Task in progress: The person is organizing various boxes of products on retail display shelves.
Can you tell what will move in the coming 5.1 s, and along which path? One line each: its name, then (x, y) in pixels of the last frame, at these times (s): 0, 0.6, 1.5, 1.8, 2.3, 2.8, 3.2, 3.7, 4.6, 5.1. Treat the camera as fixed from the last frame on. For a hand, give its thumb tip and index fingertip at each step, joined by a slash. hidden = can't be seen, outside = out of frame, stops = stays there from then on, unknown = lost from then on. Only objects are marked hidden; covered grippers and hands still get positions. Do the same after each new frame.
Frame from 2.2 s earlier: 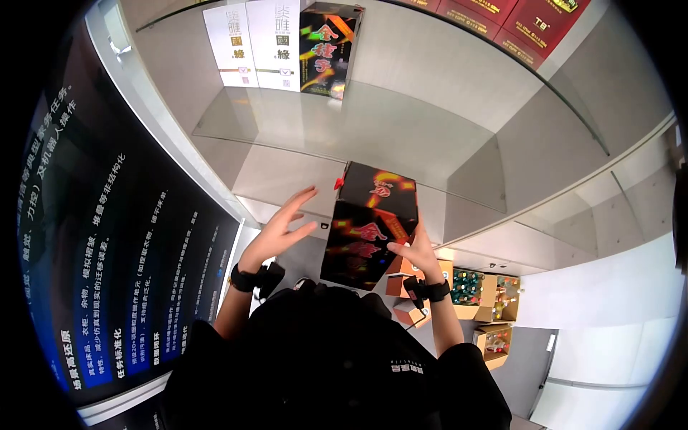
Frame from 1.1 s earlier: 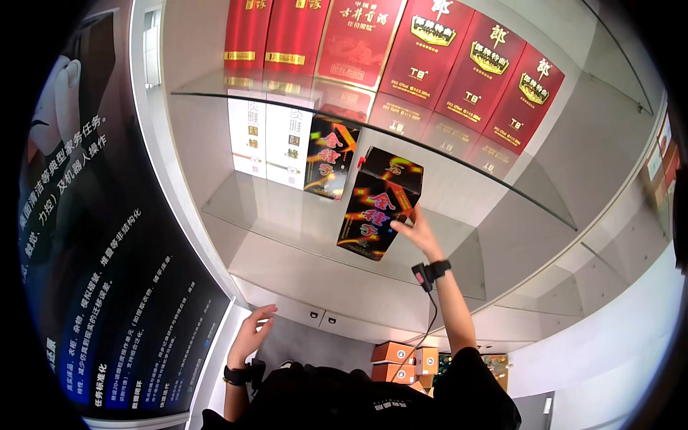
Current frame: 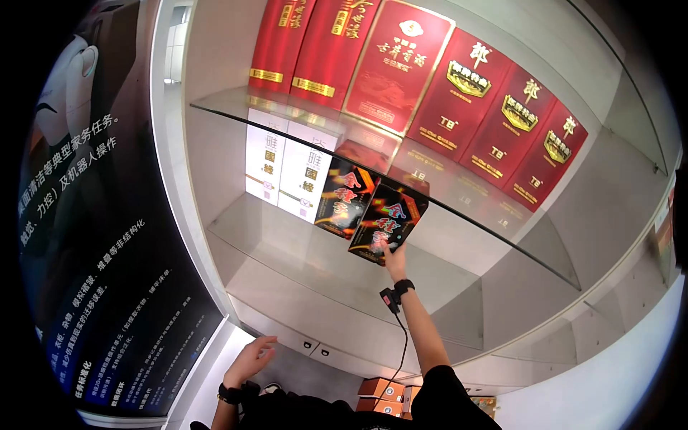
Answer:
orange and white liquor box: (389, 428) (389, 428) (389, 428) (389, 428) (389, 428) (389, 428) (389, 428) (389, 428) (415, 428) (490, 422)
left hand: (274, 349)/(277, 337) (265, 351)/(267, 338) (386, 427)/(399, 424) outside outside/(456, 427) (462, 429)/(462, 426) outside/(446, 425) outside/(409, 419) outside/(435, 413) outside/(538, 406)
right hand: (380, 239)/(398, 233) (377, 254)/(393, 243) outside outside outside outside outside outside outside outside/(537, 408)

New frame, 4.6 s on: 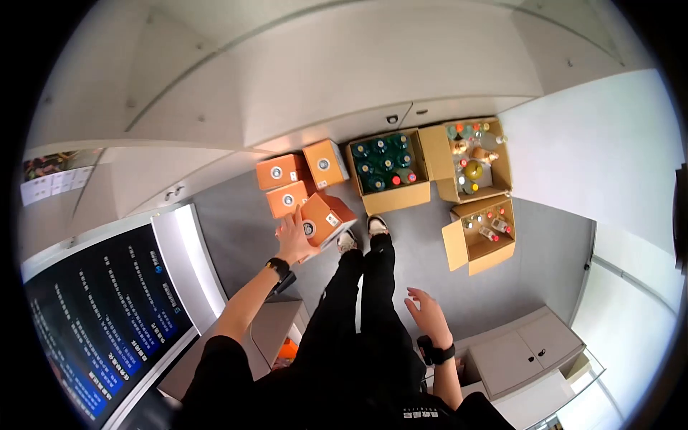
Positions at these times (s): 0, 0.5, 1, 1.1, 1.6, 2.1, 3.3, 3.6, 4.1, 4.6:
orange and white liquor box: (326, 219) (275, 284) (256, 339) (249, 336) (103, 396) hidden hidden hidden hidden hidden
left hand: (315, 247)/(295, 204) (227, 405)/(135, 361) outside outside/(134, 419) unknown
right hand: (408, 298)/(411, 286) (345, 364)/(359, 291) (325, 399)/(259, 376) (323, 406)/(245, 378) unknown

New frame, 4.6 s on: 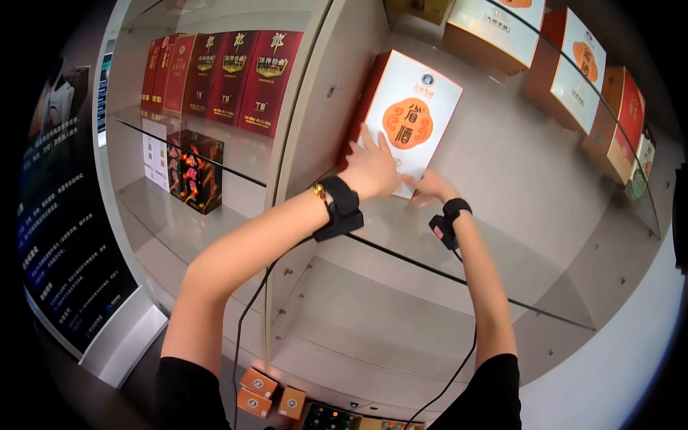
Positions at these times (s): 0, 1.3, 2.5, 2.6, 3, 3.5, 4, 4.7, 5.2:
orange and white liquor box: (403, 124) (399, 124) (393, 143) stops
left hand: (386, 177)/(376, 127) (390, 163)/(375, 152) (247, 398)/(248, 390) (209, 421)/(211, 417) (243, 429)/(243, 422) outside outside outside outside/(234, 425)
right hand: (399, 172)/(409, 184) (400, 168)/(412, 170) (336, 429)/(330, 419) outside/(350, 426) outside outside (283, 404)/(308, 405) (278, 404)/(302, 397) (291, 422)/(295, 398)

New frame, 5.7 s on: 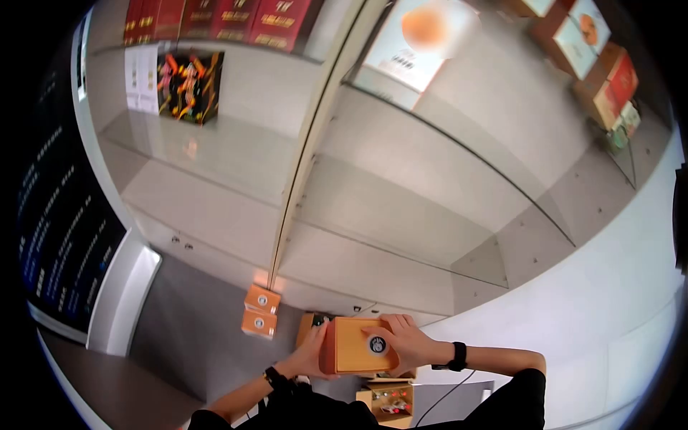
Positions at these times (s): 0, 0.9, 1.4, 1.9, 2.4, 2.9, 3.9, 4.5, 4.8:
orange and white liquor box: (360, 345) (542, 263) (546, 104) (516, 97) (524, 101) (503, 87) (474, 71) stops
left hand: (338, 373)/(326, 316) (522, 338)/(575, 223) (552, 74)/(543, 18) (522, 75)/(501, 35) (470, 127)/(534, 106) (456, 110)/(509, 87) (432, 75)/(474, 71) (466, 93)/(481, 86) (508, 182)/(528, 167)
right hand: (389, 364)/(369, 324) (476, 322)/(484, 282) (564, 129)/(561, 102) (535, 113)/(526, 99) (527, 120)/(548, 108) (500, 103)/(516, 103) (476, 84)/(493, 90) (484, 117)/(489, 116) (521, 175)/(517, 170)

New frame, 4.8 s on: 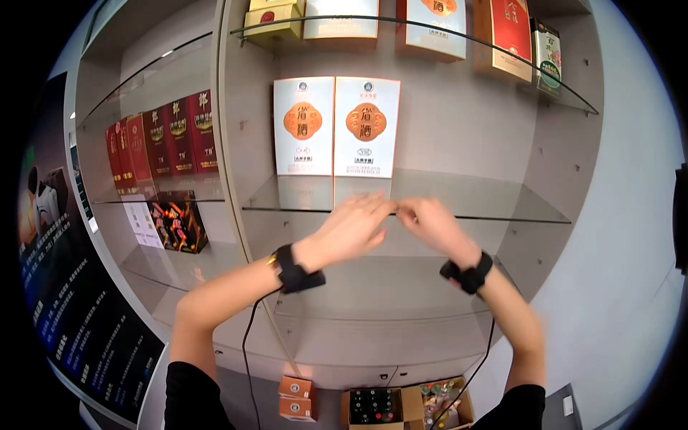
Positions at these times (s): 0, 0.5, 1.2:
left hand: (381, 228)/(395, 203) (231, 413)/(230, 411) (266, 413)/(267, 408)
right hand: (402, 212)/(399, 209) (405, 402)/(404, 400) (346, 416)/(344, 409)

